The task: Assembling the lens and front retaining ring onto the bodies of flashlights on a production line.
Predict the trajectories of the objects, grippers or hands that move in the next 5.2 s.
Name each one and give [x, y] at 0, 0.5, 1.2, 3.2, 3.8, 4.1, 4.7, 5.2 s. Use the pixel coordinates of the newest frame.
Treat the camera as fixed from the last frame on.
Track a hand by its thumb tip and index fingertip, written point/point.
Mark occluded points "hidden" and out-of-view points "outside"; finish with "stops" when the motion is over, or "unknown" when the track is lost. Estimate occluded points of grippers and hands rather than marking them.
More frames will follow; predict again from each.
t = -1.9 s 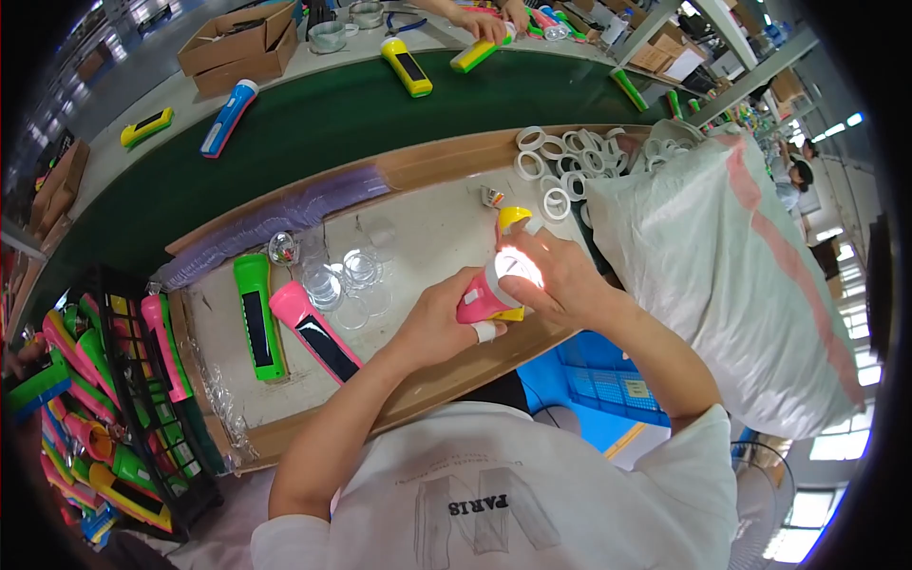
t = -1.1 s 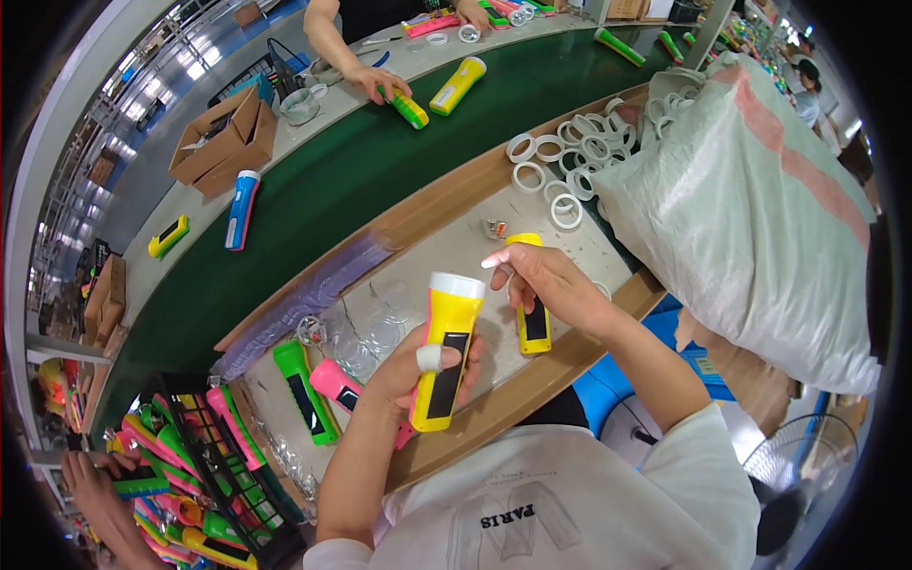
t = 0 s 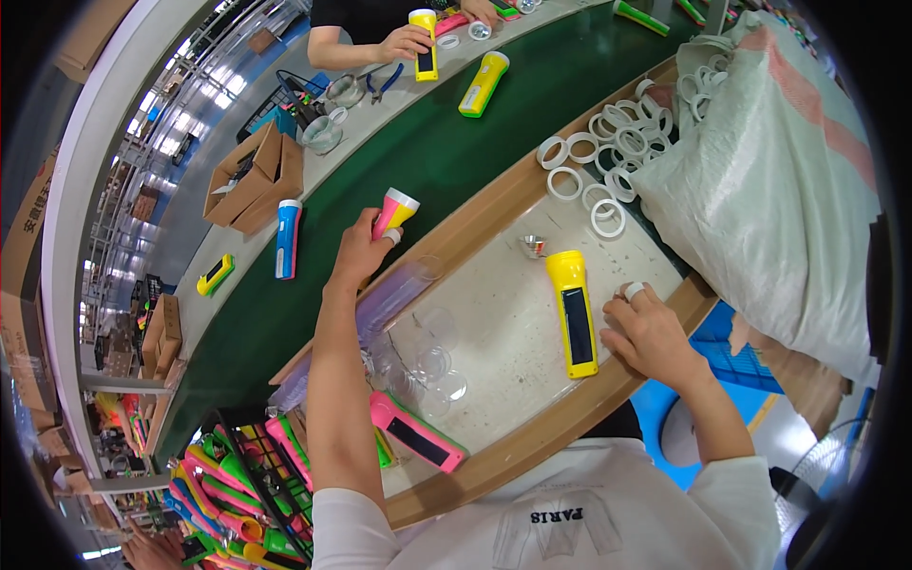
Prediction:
pink and yellow flashlight: [382, 227] [391, 224] [437, 200] stops
pink and yellow flashlight: [574, 313] [574, 313] [574, 313] [486, 399] [545, 407] [512, 379] [512, 387] [485, 397]
white retaining ring: [621, 304] [631, 307] [642, 300] [632, 326] [577, 341] [597, 341] [551, 416] [501, 392]
left hand: [402, 236]/[380, 212] [402, 234]/[383, 206] [433, 272]/[429, 269] [490, 436]/[497, 378] [515, 455]/[566, 417] [515, 414]/[504, 350] [533, 410]/[522, 368] [523, 426]/[487, 389]
right hand: [610, 334]/[613, 312] [619, 330]/[625, 305] [631, 290]/[617, 271] [604, 357]/[595, 291] [559, 338]/[542, 316] [557, 350]/[566, 313] [559, 419]/[534, 421] [521, 429]/[500, 426]

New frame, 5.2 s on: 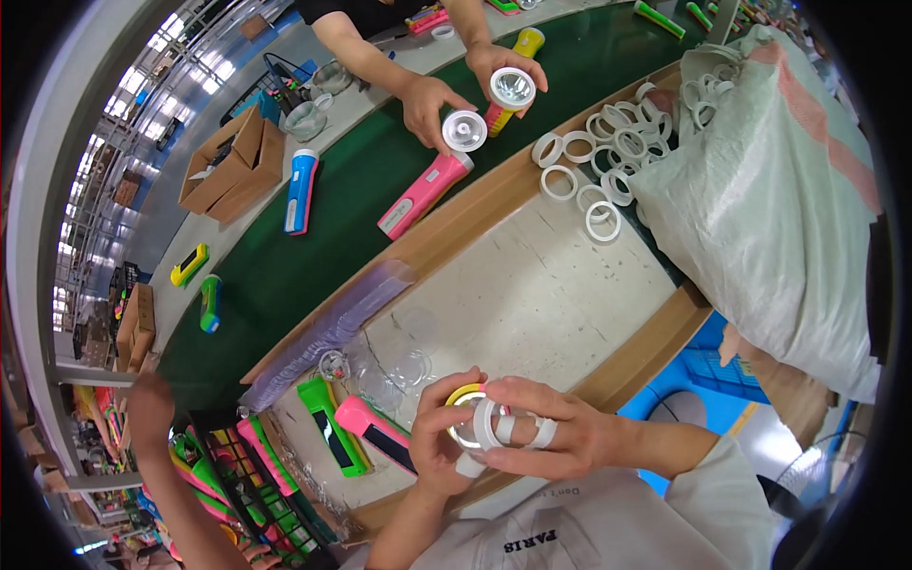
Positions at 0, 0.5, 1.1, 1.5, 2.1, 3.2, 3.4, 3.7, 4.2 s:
pink and yellow flashlight: [469, 415] [474, 376] [480, 360] [477, 366] [489, 382] [531, 381] [557, 372] [526, 357] [563, 367]
white retaining ring: [492, 425] [497, 376] [495, 366] [495, 373] [510, 383] [558, 341] [568, 324] [589, 347] [605, 339]
left hand: [508, 445]/[471, 407] [501, 423]/[463, 378] [479, 403]/[446, 357] [472, 408]/[452, 361] [508, 419]/[469, 354] [552, 403]/[520, 350] [578, 399]/[551, 340] [570, 378]/[558, 320] [582, 389]/[567, 337]
right hand: [507, 450]/[486, 449] [509, 397]/[520, 373] [509, 379]/[520, 360] [517, 389]/[520, 378] [529, 420]/[524, 396] [589, 337]/[577, 336] [597, 313]/[578, 306] [603, 330]/[577, 314] [592, 350]/[595, 310]

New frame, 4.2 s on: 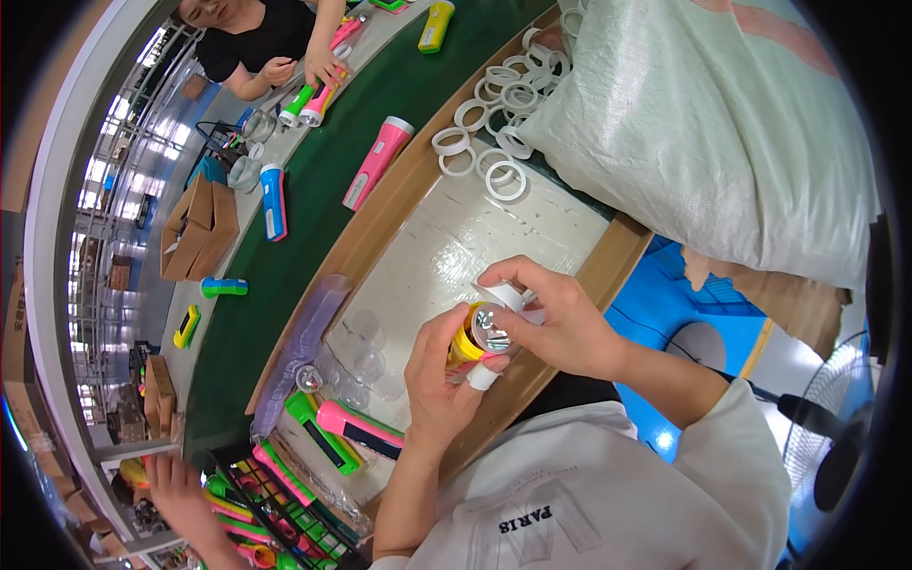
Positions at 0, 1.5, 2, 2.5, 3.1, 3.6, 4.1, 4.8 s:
pink and yellow flashlight: [472, 338] [427, 376] [429, 381] [422, 396] [430, 392] [435, 395] [441, 402] [451, 400]
white retaining ring: [509, 301] [433, 323] [448, 339] [428, 366] [438, 392] [442, 394] [436, 418] [486, 399]
left hand: [505, 355]/[469, 308] [450, 384]/[397, 357] [455, 396]/[404, 362] [436, 406]/[401, 367] [461, 406]/[408, 363] [473, 408]/[427, 386] [489, 419]/[480, 404] [496, 419]/[492, 410]
right hand: [498, 315]/[488, 275] [424, 330]/[417, 302] [438, 359]/[433, 320] [448, 389]/[428, 373] [445, 435]/[441, 392] [449, 435]/[453, 395] [486, 438]/[414, 400] [528, 422]/[472, 373]

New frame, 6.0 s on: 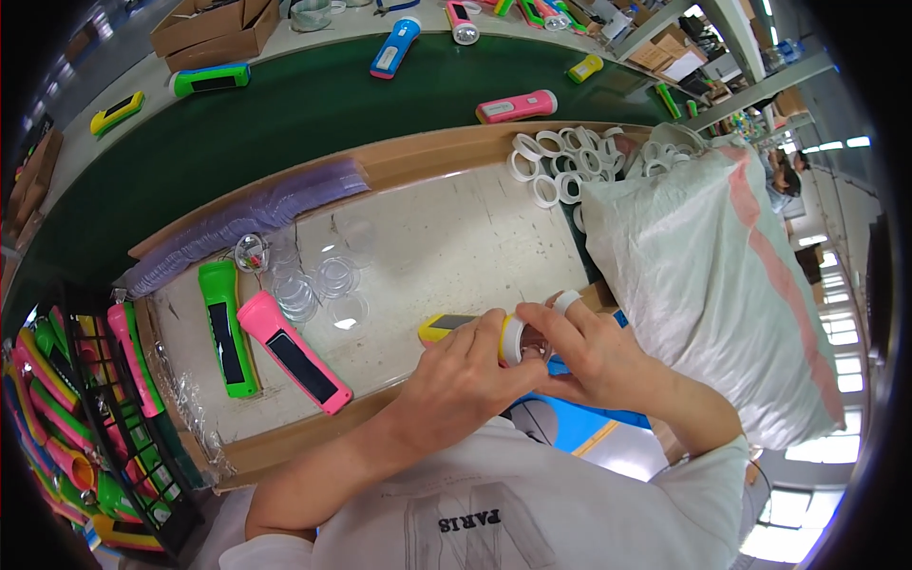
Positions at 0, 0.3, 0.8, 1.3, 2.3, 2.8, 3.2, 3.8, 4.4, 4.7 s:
pink and yellow flashlight: [470, 336] [464, 337] [484, 306] [486, 330] [487, 305] [482, 333] [472, 259] [498, 243] [535, 386] [510, 347]
white retaining ring: [513, 341] [505, 346] [509, 289] [508, 300] [500, 297] [515, 284] [498, 217] [537, 195] [577, 317] [556, 304]
left hand: [506, 368]/[519, 358] [501, 369]/[515, 357] [490, 333]/[487, 280] [499, 344]/[480, 319] [488, 329]/[490, 277] [494, 375]/[488, 315] [470, 296]/[458, 243] [501, 290]/[490, 244] [540, 432]/[541, 383] [511, 388]/[502, 329]
right hand: [530, 377]/[520, 313] [530, 377]/[517, 312] [516, 319]/[522, 262] [505, 286]/[496, 278] [510, 341]/[511, 257] [497, 315]/[488, 244] [488, 209]/[471, 192] [549, 192]/[511, 166] [594, 333]/[561, 300] [557, 314]/[534, 267]

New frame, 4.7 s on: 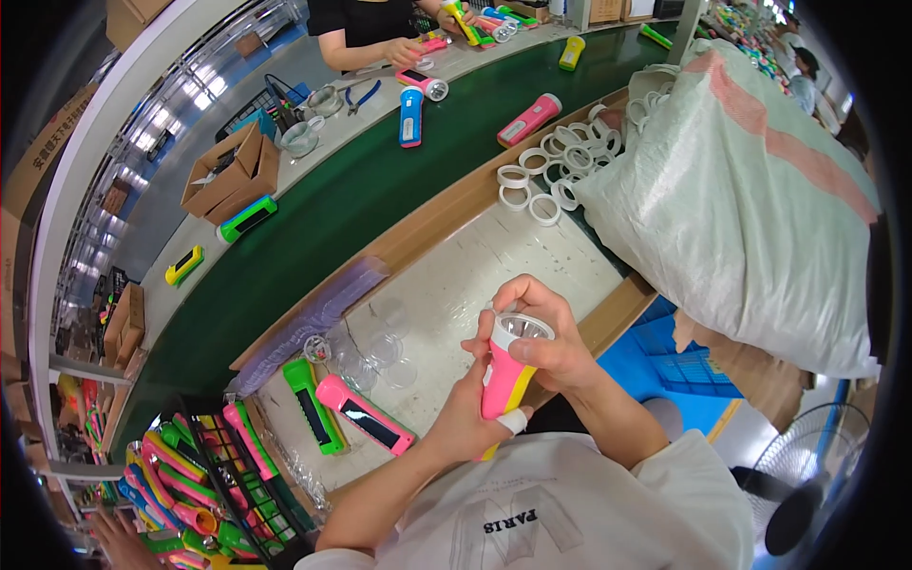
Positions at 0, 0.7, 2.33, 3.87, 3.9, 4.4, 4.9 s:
pink and yellow flashlight: [506, 378] [482, 296] [473, 303] [458, 372] [457, 375] [453, 392] [445, 369]
white retaining ring: [523, 332] [485, 254] [471, 263] [504, 334] [504, 337] [502, 352] [514, 305]
left hand: [530, 411]/[515, 360] [516, 328]/[480, 295] [488, 336]/[460, 298] [464, 406]/[456, 360] [465, 409]/[458, 363] [459, 433]/[472, 380] [479, 387]/[438, 350]
right hand: [516, 343]/[501, 304] [507, 234]/[476, 234] [462, 259]/[451, 242] [503, 336]/[478, 321] [501, 336]/[475, 316] [499, 377]/[474, 335] [502, 295]/[500, 282]

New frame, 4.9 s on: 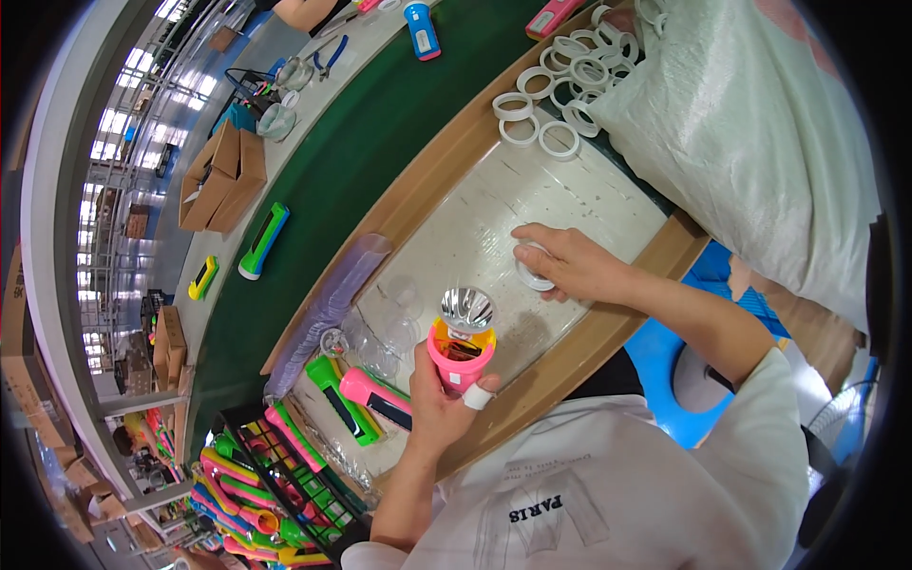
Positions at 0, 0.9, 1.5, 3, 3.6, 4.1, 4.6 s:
pink and yellow flashlight: [460, 358] [466, 385] [465, 386] [457, 384] [459, 382] [470, 381] [444, 375]
left hand: [501, 376]/[451, 335] [503, 397]/[446, 345] [490, 410]/[453, 352] [479, 415]/[444, 359] [479, 409]/[445, 354] [493, 400]/[456, 352] [454, 397]/[421, 348]
right hand: [517, 259]/[515, 239] [477, 427]/[477, 370] [506, 395]/[488, 379] [494, 404]/[483, 397] [496, 393]/[473, 392] [498, 396]/[476, 385] [538, 286]/[526, 253]

